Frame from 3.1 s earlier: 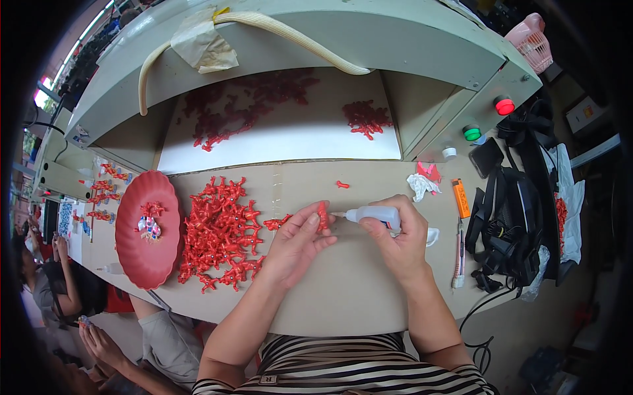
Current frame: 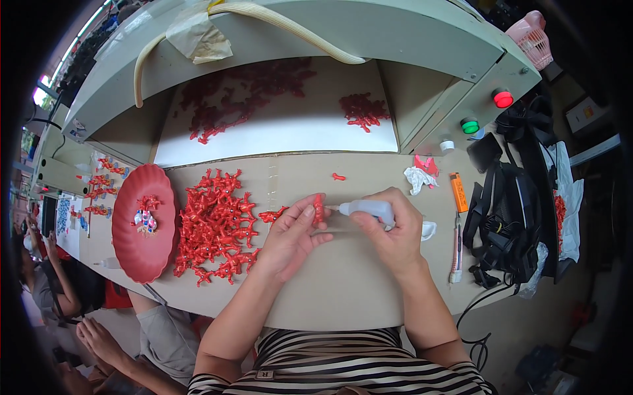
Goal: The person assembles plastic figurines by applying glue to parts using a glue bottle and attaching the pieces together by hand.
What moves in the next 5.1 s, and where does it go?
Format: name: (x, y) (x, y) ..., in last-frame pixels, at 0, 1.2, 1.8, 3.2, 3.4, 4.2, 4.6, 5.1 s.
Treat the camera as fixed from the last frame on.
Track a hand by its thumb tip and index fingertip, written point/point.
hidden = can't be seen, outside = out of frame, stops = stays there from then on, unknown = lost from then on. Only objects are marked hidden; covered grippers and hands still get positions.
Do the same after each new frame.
small glue bottle with needle tip: (368, 210) (367, 174) (377, 172) (226, 130) (354, 159) (374, 210) (370, 211) (356, 198)
red plastic figurine body: (318, 210) (289, 192) (291, 193) (268, 235) (308, 218) (316, 215) (312, 215) (295, 203)
small red figurine limb: (339, 177) (339, 177) (341, 183) (350, 185) stops
left hand: (310, 209)/(322, 197) (279, 196)/(293, 181) (282, 197)/(295, 182) (257, 237)/(274, 217) (294, 223)/(311, 202) (307, 218)/(322, 204) (306, 216)/(320, 203) (281, 208)/(293, 199)
right hand: (355, 217)/(368, 210) (359, 180)/(357, 170) (357, 182)/(353, 172) (229, 147)/(228, 131) (324, 169)/(326, 165) (355, 208)/(343, 201) (351, 212)/(337, 204) (335, 209)/(332, 202)

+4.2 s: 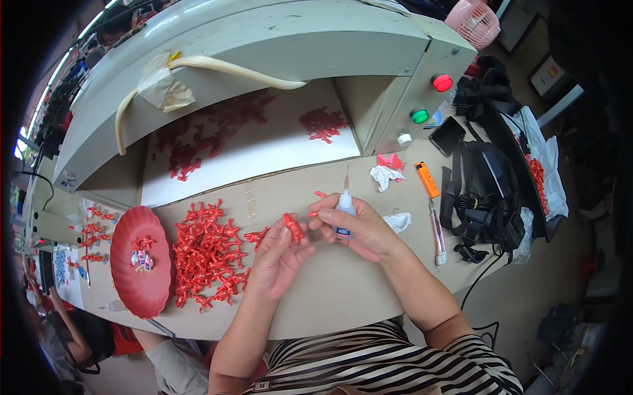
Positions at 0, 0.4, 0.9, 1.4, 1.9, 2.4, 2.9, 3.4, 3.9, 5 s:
small glue bottle with needle tip: (344, 212) (341, 214) (327, 205) (312, 209) (343, 224) stops
red plastic figurine body: (293, 227) (290, 228) (274, 221) (268, 223) (295, 224) (300, 222) stops
small red figurine limb: (314, 213) (309, 216) (309, 217) (309, 218) (309, 219) (310, 221) stops
left hand: (286, 232)/(297, 217) (284, 230)/(295, 216) (262, 227)/(272, 218) (260, 225)/(270, 210) (287, 229)/(293, 216) (296, 231)/(297, 215) (299, 231)/(299, 215) (300, 233)/(298, 218) (299, 233)/(299, 223) (298, 234)/(300, 226)
right hand: (326, 213)/(315, 210) (323, 218)/(310, 214) (308, 218)/(305, 213) (298, 220)/(298, 213) (320, 228)/(316, 218) stops

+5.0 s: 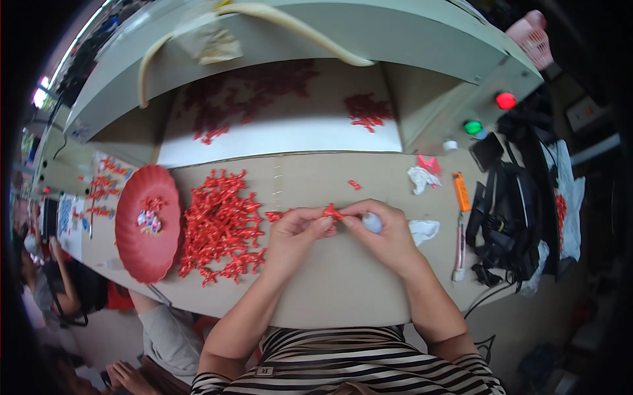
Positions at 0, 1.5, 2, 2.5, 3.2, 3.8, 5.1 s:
small glue bottle with needle tip: (372, 222) (371, 225) (371, 221) (353, 223) (348, 215) (336, 207) (367, 222)
red plastic figurine body: (330, 212) hidden (330, 214) (315, 218) (311, 210) (303, 206) (326, 216)
small red figurine limb: (338, 215) (338, 218) (339, 216) (327, 224) hidden hidden (335, 216)
right hand: (350, 221)/(349, 213) (348, 225)/(347, 216) (349, 221)/(348, 213) (339, 226)/(339, 218) (334, 221)/(336, 212) (330, 219)/(330, 210) (346, 225)/(344, 217)

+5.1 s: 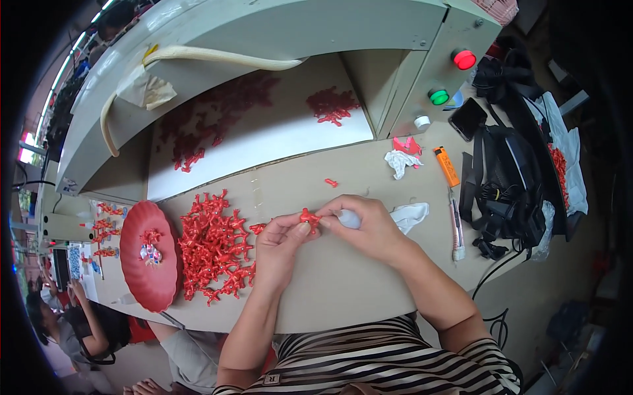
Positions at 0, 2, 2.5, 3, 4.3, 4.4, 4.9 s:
small glue bottle with needle tip: (349, 218) (351, 212) (354, 211) (351, 212) (353, 214) (359, 205) (363, 194)
small red figurine limb: (316, 218) (315, 204) (321, 217) (317, 219) hidden hidden hidden
left hand: (305, 226)/(306, 217) (294, 219)/(309, 215) (304, 224)/(317, 220) (303, 224)/(314, 222) (318, 234)/(309, 215) (309, 226)/(300, 210) (309, 221)/(301, 207)
right hand: (328, 225)/(325, 217) (327, 220)/(328, 216) (329, 222)/(326, 215) (326, 223)/(324, 219) (333, 213)/(328, 219) (337, 210)/(338, 211) (353, 208)/(363, 193)

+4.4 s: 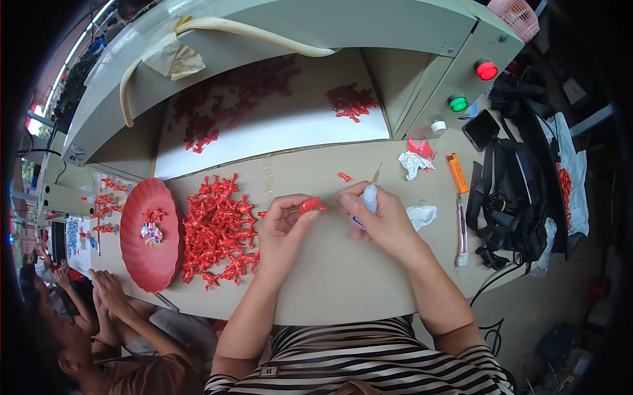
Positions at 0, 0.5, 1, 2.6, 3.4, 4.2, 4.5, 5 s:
small glue bottle with needle tip: (368, 201) (374, 189) (377, 195) (370, 200) (370, 201) stops
right hand: (346, 203)/(346, 206) (363, 202)/(373, 189) (366, 203)/(379, 191) (355, 210)/(371, 197) (354, 212)/(370, 198) (351, 214)/(366, 200) stops

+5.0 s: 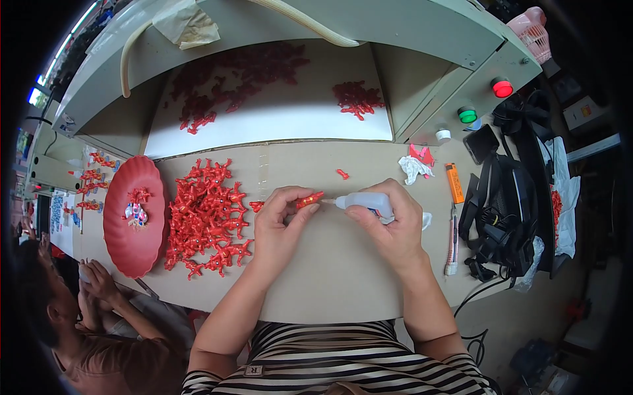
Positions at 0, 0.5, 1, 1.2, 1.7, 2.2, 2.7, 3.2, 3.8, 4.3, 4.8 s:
small glue bottle with needle tip: (366, 203) (366, 202) (388, 184) (390, 175) (371, 167) (373, 161) (380, 185) (380, 194) (374, 210) (369, 213) (365, 215)
red plastic figurine body: (308, 200) (308, 200) (308, 197) (304, 193) (291, 187) (303, 192) (316, 203) (318, 209) stops
small red figurine limb: (342, 174) (342, 174) (342, 174) (342, 174) (343, 178) (345, 183) (346, 187) (340, 196) (333, 200) (330, 202) (329, 204)
left hand: (314, 208)/(311, 194) (315, 208)/(312, 194) (313, 207)/(308, 193) (306, 201)/(304, 187) (282, 189)/(292, 174) (293, 194)/(305, 177) (307, 204)/(316, 194) (309, 208)/(320, 196) stops
right hand: (350, 213)/(365, 201) (349, 212)/(365, 201) (373, 195)/(385, 184) (371, 182)/(382, 168) (359, 175)/(358, 166) (355, 167)/(357, 163) (356, 187)/(351, 175) (353, 197)/(347, 191) (347, 205)/(349, 196) (344, 206)/(346, 198) (342, 209)/(346, 201)

